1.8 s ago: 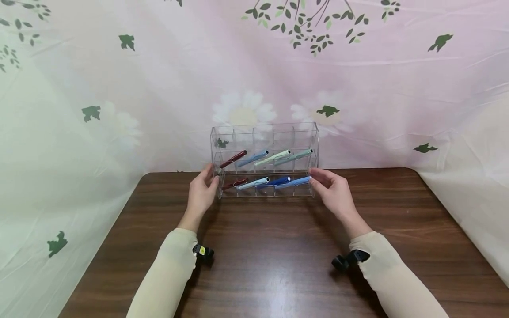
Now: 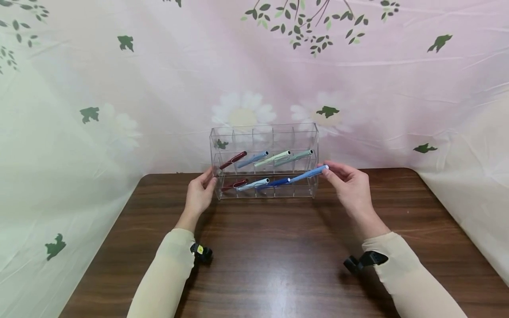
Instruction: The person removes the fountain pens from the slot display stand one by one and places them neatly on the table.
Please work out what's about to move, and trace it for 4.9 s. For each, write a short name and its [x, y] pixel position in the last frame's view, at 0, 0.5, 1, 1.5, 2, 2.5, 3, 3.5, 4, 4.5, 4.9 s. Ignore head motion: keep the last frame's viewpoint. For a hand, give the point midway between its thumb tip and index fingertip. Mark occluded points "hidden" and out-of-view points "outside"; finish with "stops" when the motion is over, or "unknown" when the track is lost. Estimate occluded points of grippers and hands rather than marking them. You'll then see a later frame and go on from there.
sky blue fountain pen: [309, 174] [317, 178] [332, 190] [334, 198] [332, 207] [329, 211] stops
right hand: [327, 166] [337, 160] [341, 162] [337, 171] [332, 181] [329, 188] [327, 193] [327, 193] [333, 186] [331, 174] [327, 163]

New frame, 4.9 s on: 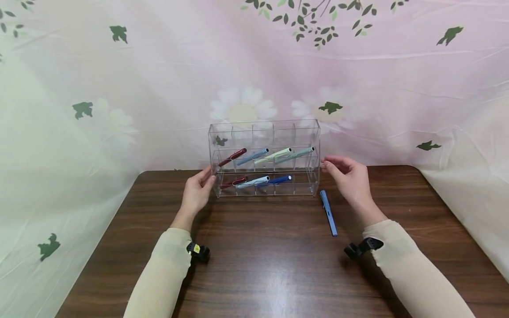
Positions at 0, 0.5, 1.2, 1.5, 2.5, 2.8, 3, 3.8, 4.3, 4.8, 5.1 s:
sage green fountain pen: [296, 155] [296, 155] [296, 154] [295, 155] [310, 145] [317, 144] [322, 145] [336, 165] [340, 178] [342, 191] [343, 197]
right hand: [330, 161] [321, 153] [315, 148] [314, 149] [331, 135] [340, 132] [345, 132] [352, 140] [351, 150] [346, 162] [346, 170]

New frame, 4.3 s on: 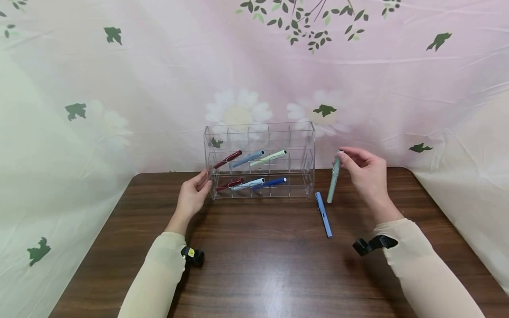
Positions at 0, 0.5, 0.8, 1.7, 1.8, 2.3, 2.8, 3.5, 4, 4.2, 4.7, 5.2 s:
sage green fountain pen: [334, 179] [337, 192] [338, 198] [334, 211] [335, 213] [335, 213] [331, 213] [324, 208] stops
right hand: [345, 151] [340, 164] [340, 171] [334, 187] [334, 189] [332, 192] [330, 193] [333, 189] [333, 182] [332, 179] [321, 177] [303, 180]

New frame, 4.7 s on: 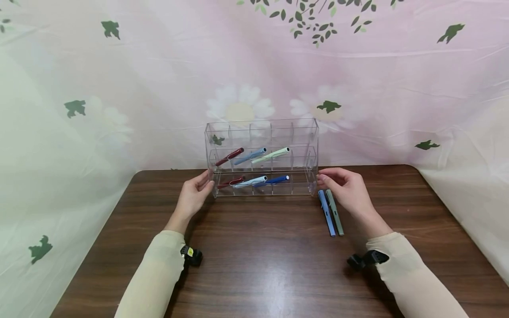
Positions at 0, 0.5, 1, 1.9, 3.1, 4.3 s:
dark blue fountain pen: [274, 180] [274, 180] [274, 180] [273, 181] [283, 176] [305, 178]
right hand: [324, 175] [306, 178] [294, 178] [289, 179] [301, 171] [322, 159]

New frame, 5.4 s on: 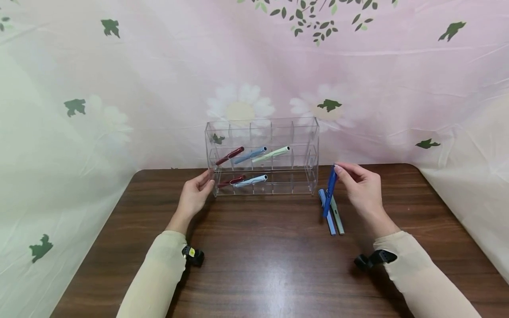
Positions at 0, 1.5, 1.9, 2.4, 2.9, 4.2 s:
dark blue fountain pen: [330, 192] [345, 210] stops
right hand: [341, 165] [347, 185] [345, 188] [343, 189] [347, 186] [347, 172]

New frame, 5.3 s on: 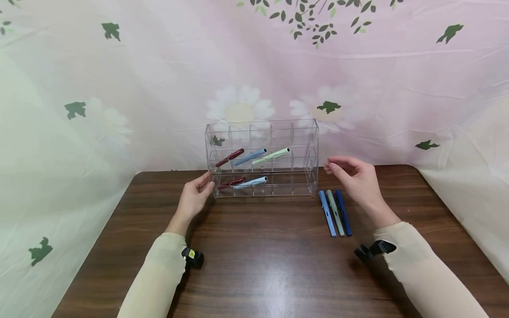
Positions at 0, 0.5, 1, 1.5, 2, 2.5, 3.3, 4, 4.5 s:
pale mint fountain pen: [270, 156] [270, 156] [270, 156] [270, 156] [270, 157] [272, 156] [280, 149] [286, 143] [297, 149]
right hand: [334, 164] [321, 160] [306, 155] [299, 150] [287, 151] [287, 150] [298, 139] [306, 131] [316, 128]

